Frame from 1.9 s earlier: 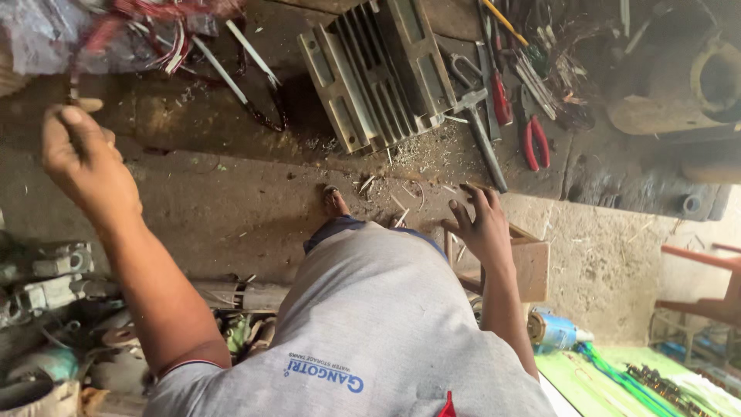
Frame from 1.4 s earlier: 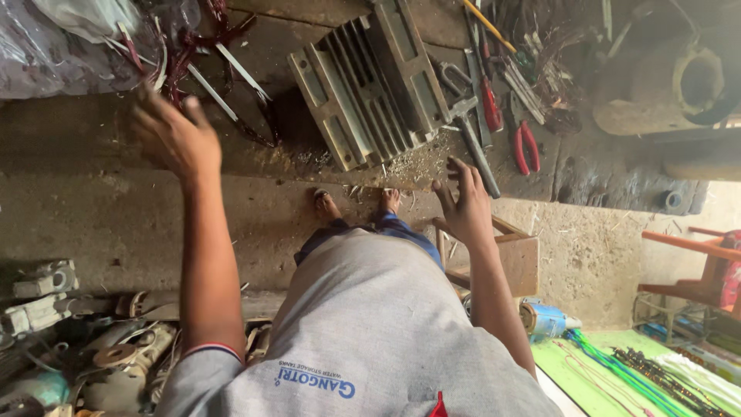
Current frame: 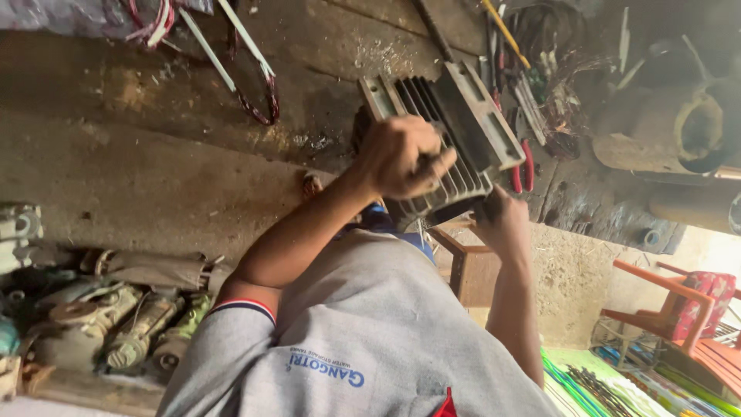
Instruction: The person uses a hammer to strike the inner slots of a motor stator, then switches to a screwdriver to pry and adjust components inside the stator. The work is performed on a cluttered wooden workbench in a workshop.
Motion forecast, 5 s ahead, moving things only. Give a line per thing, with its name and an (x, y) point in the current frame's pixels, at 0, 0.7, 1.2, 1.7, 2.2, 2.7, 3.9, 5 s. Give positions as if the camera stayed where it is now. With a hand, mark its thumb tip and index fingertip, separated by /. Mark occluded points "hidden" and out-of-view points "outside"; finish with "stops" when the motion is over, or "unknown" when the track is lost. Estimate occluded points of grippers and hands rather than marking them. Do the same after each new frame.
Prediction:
finned metal motor stator housing: (438, 145) (400, 101) (363, 88) stops
metal-handled hammer: (481, 152) (481, 152) (481, 152) (481, 152) (468, 149) (472, 84) (370, 30) (400, 36)
left hand: (448, 159)/(417, 167) (328, 21)/(349, 59) (259, 87)/(254, 91) (330, 81)/(324, 88) (337, 64)/(328, 76) (307, 54)/(300, 30) (310, 48)/(302, 25) (309, 43)/(303, 20)
right hand: (473, 196)/(478, 195) (455, 108)/(467, 78) (401, 42)/(396, 26) (471, 170)/(472, 160) (464, 177)/(473, 149) (485, 117)/(488, 72) (428, 87)/(412, 49) (440, 105)/(425, 75)

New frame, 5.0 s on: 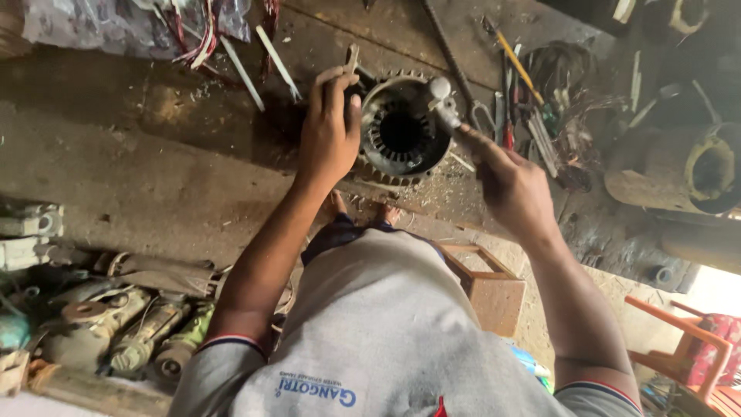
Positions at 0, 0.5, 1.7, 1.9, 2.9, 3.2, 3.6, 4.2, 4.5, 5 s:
metal-handled hammer: (453, 120) (439, 128) (464, 147) (475, 142) (459, 166) (458, 161) (419, 164) (440, 139) (428, 142) (433, 141)
left hand: (355, 98)/(352, 78) (352, 100)/(318, 58) (351, 100)/(339, 66) (350, 99)/(340, 65) (349, 97)/(340, 65) (350, 98)/(341, 67) (346, 96)/(339, 65) (343, 98)/(337, 70) (345, 97)/(339, 67) (348, 96)/(343, 68)
right hand: (473, 160)/(462, 132) (463, 167)/(452, 139) (494, 187)/(481, 155) (498, 189)/(482, 154) (474, 200)/(463, 172) (479, 197)/(464, 170) (464, 199)/(444, 174) (466, 183)/(452, 151) (460, 185)/(450, 153) (460, 180)/(450, 149)

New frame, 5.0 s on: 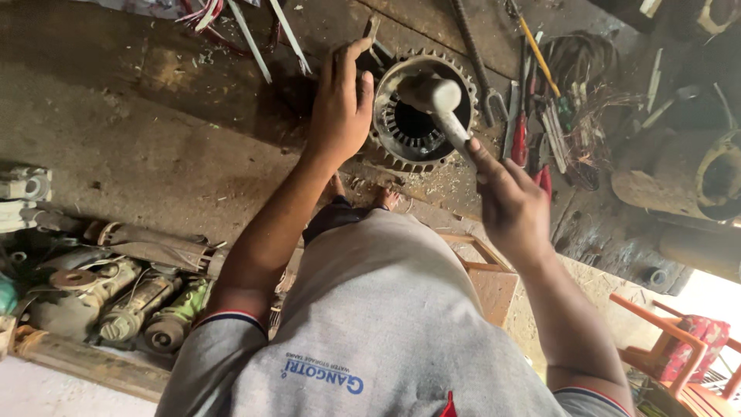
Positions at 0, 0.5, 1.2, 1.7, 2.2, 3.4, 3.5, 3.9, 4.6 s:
metal-handled hammer: (455, 131) (439, 124) (446, 123) (462, 122) (446, 120) (504, 98) (484, 110) (489, 117) (490, 127)
left hand: (368, 75)/(366, 42) (371, 73)/(374, 37) (377, 79)/(380, 47) (380, 81)/(382, 50) (376, 81)/(376, 49) (371, 76)/(368, 48) (371, 76)/(368, 48) (366, 79)/(359, 51) (365, 68)/(359, 42)
right hand: (480, 174)/(474, 140) (481, 176)/(469, 139) (482, 174)/(473, 136) (485, 178)/(480, 138) (485, 172)/(479, 140) (522, 158)/(521, 122) (511, 164)/(505, 130) (522, 172)/(515, 135) (543, 179)/(530, 145)

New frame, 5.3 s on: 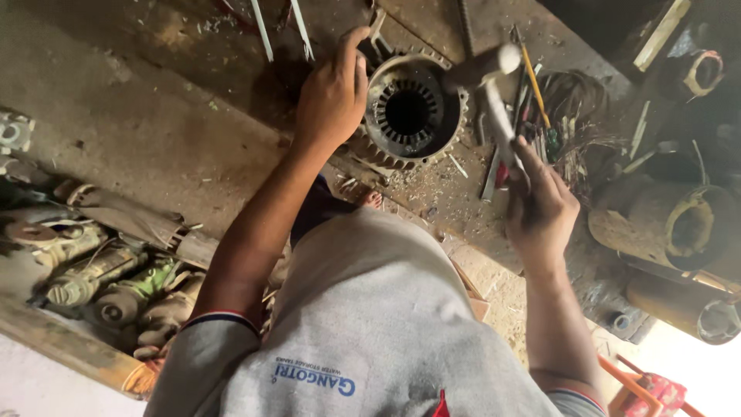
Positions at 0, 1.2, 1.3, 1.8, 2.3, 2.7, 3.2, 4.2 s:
finned metal motor stator housing: (403, 111) (403, 111) (403, 111) (403, 111) (403, 111) (403, 111) (411, 109) (462, 58)
metal-handled hammer: (498, 114) (417, 134) (423, 130) (432, 128) (440, 112) (483, 115) (523, 165) (528, 156)
left hand: (359, 62)/(360, 31) (356, 53)/(356, 18) (357, 52)/(356, 17) (356, 53)/(355, 17) (355, 49)/(353, 18) (350, 62)/(340, 31) (319, 129)/(327, 88) (410, 37)/(412, 5)
right hand: (514, 179)/(512, 146) (465, 184)/(454, 157) (460, 180)/(455, 153) (471, 178)/(465, 155) (471, 161)/(468, 133) (515, 170)/(520, 146) (517, 203)/(528, 185) (511, 52)/(538, 2)

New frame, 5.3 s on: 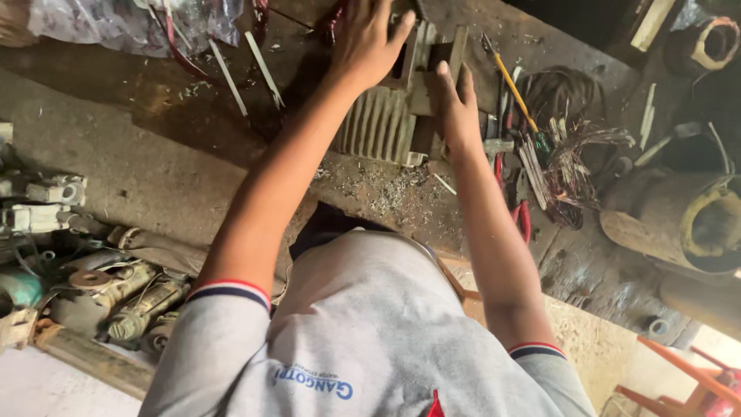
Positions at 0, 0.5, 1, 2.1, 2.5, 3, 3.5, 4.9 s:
finned metal motor stator housing: (396, 98) (404, 82) (397, 115) (343, 167) stops
metal-handled hammer: (492, 156) (492, 156) (492, 156) (492, 156) (492, 156) (482, 177) (483, 199) (408, 146)
white slot insulation strip: hidden hidden hidden hidden hidden hidden (286, 170) (297, 217)
right hand: (450, 68)/(457, 59) (418, 68)/(448, 50) (420, 128)/(453, 99) (389, 217)/(406, 200) (448, 206)/(457, 194) (468, 216)/(489, 195) (476, 253)/(487, 228) (435, 186)/(421, 161)

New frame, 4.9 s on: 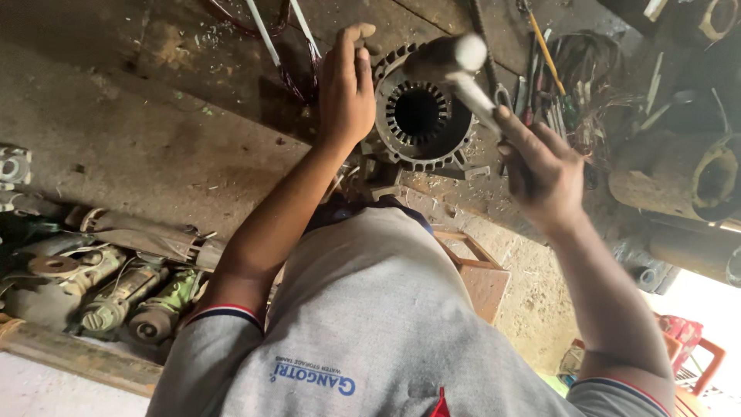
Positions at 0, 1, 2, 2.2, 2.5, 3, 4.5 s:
metal-handled hammer: (477, 98) (465, 108) (490, 105) (519, 116) (531, 123) (495, 126) (469, 120)
left hand: (366, 51)/(368, 28) (367, 52)/(373, 29) (395, 34)/(396, 15) (393, 35)/(394, 14) (395, 34)/(396, 13) (397, 32)/(399, 14) (393, 28)/(397, 9)
right hand: (510, 141)/(504, 111) (504, 158)/(496, 129) (509, 166)/(509, 136) (522, 166)/(527, 134) (534, 168)/(544, 137) (515, 185)/(519, 161) (484, 178)/(490, 144)

